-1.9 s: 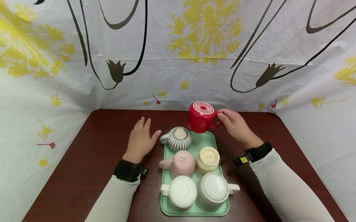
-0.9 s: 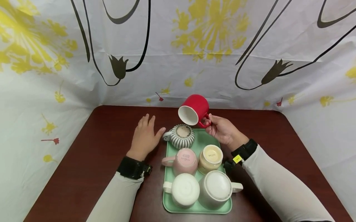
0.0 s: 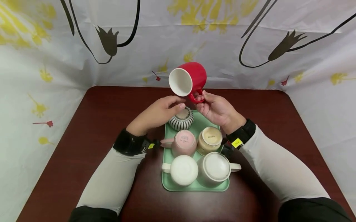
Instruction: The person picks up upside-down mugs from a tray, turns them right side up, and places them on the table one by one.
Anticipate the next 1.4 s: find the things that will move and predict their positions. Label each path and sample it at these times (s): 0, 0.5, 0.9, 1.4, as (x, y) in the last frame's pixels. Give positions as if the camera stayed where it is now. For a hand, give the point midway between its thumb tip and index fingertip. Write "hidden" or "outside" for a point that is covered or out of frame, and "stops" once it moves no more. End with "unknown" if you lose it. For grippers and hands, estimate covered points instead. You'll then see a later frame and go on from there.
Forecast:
red mug: (188, 79) (184, 77) (184, 83) (171, 83)
left hand: (186, 105) (184, 96) (184, 99) (173, 97)
right hand: (202, 90) (192, 97) (189, 106) (204, 103)

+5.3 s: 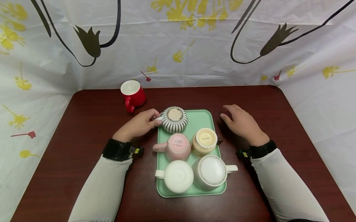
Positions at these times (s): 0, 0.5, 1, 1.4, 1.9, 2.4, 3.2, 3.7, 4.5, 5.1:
gray and white striped mug: (174, 120) (174, 118) (176, 112) (180, 104) (180, 96) (181, 91) (185, 86) (184, 86) (181, 86) (172, 79)
left hand: (162, 121) (161, 120) (162, 112) (167, 109) (170, 112) (173, 108) (188, 107) (188, 109) (186, 108) (164, 114)

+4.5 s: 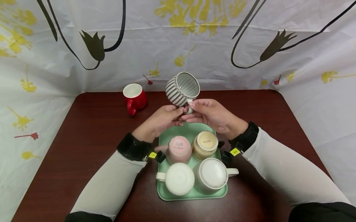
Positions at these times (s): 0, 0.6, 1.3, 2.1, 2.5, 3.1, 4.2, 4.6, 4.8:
gray and white striped mug: (183, 89) (174, 83) (158, 93) (157, 95) stops
left hand: (188, 111) (166, 117) (156, 119) (156, 119) (156, 120) (157, 120) (157, 121) (155, 121) (154, 120)
right hand: (190, 107) (180, 97) (161, 96) (159, 105) (161, 105) (185, 95) (225, 135) (222, 144) (221, 146)

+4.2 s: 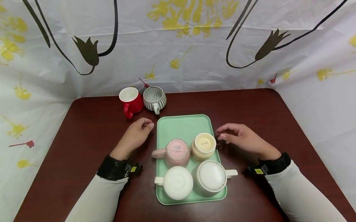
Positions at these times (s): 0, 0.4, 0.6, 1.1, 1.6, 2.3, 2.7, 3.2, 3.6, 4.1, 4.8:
cream patterned mug with brown handle: (203, 147) (203, 147) (203, 147) (203, 148) (203, 147) (204, 144) (207, 137) (203, 125) (201, 122) (202, 118) (191, 95)
right hand: (222, 136) (219, 145) (219, 147) (218, 151) (218, 154) (219, 148) (222, 140) (220, 132) (216, 128) (216, 126) (202, 109)

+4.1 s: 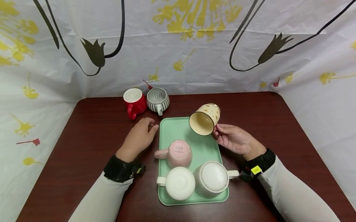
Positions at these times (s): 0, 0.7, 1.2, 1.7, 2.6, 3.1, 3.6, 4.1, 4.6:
cream patterned mug with brown handle: (205, 119) (194, 97) (188, 91) (187, 97) (177, 93) (176, 94) (177, 98) stops
left hand: (157, 125) (190, 125) (187, 111) (188, 115) (182, 108) (182, 105) (181, 107) stops
right hand: (219, 127) (205, 111) (192, 113) (186, 120) (205, 126) (224, 133) (227, 136) stops

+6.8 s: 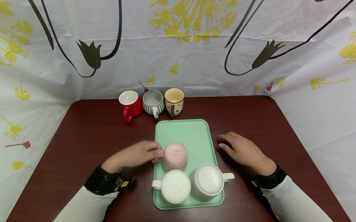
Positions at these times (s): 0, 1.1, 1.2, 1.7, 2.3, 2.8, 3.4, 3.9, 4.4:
pink mug: (175, 157) (175, 148) (175, 142) (176, 118) (183, 113) (189, 107) (200, 95) (197, 91) (198, 95)
left hand: (163, 158) (162, 145) (160, 141) (161, 119) (167, 115) (173, 111) (189, 104) (194, 109) (200, 116)
right hand: (222, 142) (222, 143) (222, 143) (222, 143) (220, 142) (203, 138) (203, 120) (205, 108) (206, 109)

